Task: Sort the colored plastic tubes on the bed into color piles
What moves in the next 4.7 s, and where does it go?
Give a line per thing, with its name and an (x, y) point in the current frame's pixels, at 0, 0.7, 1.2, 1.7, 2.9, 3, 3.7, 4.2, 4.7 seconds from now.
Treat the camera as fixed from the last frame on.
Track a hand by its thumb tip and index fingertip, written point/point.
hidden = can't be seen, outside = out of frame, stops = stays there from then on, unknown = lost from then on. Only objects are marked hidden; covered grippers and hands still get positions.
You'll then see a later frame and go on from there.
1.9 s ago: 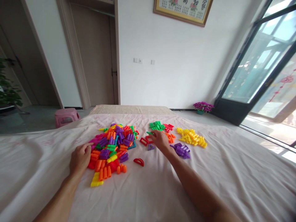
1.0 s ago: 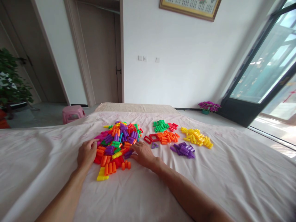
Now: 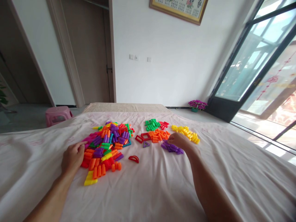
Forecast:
red tube piece: hidden hidden hidden hidden hidden hidden (146, 130) (167, 124) hidden
right hand: (169, 141)/(170, 144) (129, 155)/(127, 154) (126, 152)/(126, 153) (120, 162)/(122, 160) (138, 144)/(135, 145) (129, 149)/(126, 148) (147, 132)/(148, 133) (169, 126)/(168, 124) (135, 142)/(132, 142)

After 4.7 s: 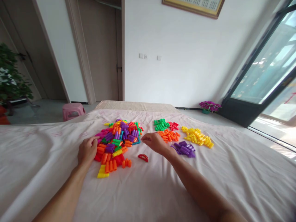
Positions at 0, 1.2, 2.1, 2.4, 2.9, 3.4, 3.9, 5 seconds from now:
short orange tube block: (127, 163) (169, 130) hidden hidden hidden hidden hidden hidden
red tube block: (120, 159) (120, 159) (120, 159) (122, 162) (137, 147) (172, 123) hidden hidden
right hand: (145, 141)/(142, 141) (168, 132)/(167, 129) (127, 163)/(122, 157) (122, 170)/(121, 159) (137, 152)/(134, 145) (172, 126)/(172, 122) (164, 128)/(161, 125) (130, 154)/(130, 148)

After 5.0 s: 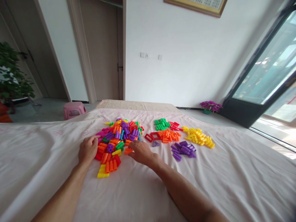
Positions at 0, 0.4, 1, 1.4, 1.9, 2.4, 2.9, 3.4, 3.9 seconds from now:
orange three-tube block: (128, 150) (160, 135) (166, 144) stops
red tube block: (117, 160) (117, 160) (117, 160) (117, 160) (121, 159) (157, 127) (177, 125) hidden hidden
right hand: (130, 153)/(130, 148) (161, 139)/(162, 137) (165, 139)/(164, 140) (126, 160)/(120, 155) (127, 161)/(122, 157) (162, 129)/(158, 126) (180, 126)/(179, 122) (148, 136)/(144, 135) (136, 139)/(134, 134)

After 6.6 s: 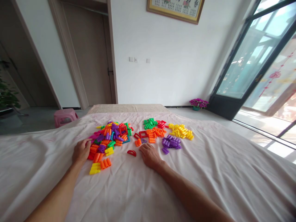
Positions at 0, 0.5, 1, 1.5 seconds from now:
orange tube block: (138, 142) (138, 142) (136, 144) (133, 146)
red square frame tile: (143, 134) (143, 133) (133, 138) (131, 139)
red rectangular frame tile: (137, 136) (137, 136) (128, 140) (128, 142)
right hand: (142, 153)/(139, 153) (140, 141)/(137, 139) (130, 144)/(129, 140) (133, 142)/(132, 136)

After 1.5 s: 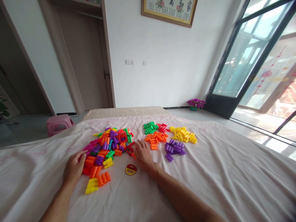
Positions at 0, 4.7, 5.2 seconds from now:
bunch of purple tubes: (174, 148) (171, 149) (169, 145)
right hand: (134, 150)/(133, 144) (170, 158)/(170, 143) (167, 146)/(167, 139)

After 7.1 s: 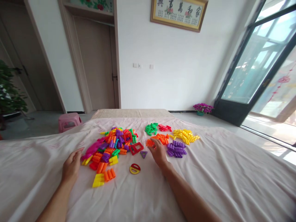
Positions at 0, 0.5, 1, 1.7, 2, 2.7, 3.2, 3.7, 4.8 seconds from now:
small purple tube block: hidden hidden (127, 147) (143, 134) (166, 137) hidden hidden hidden hidden
small orange tube block: hidden hidden hidden hidden hidden (127, 145) (127, 145) (128, 144) (145, 133)
left hand: (80, 152)/(83, 148) (92, 150)/(93, 146) stops
right hand: (150, 146)/(149, 139) (152, 145)/(148, 142) (129, 150)/(127, 142) (146, 135)/(144, 131) (169, 136)/(166, 136) (135, 151)/(133, 142) (139, 146)/(136, 145) (132, 150)/(128, 148) (145, 135)/(145, 131)

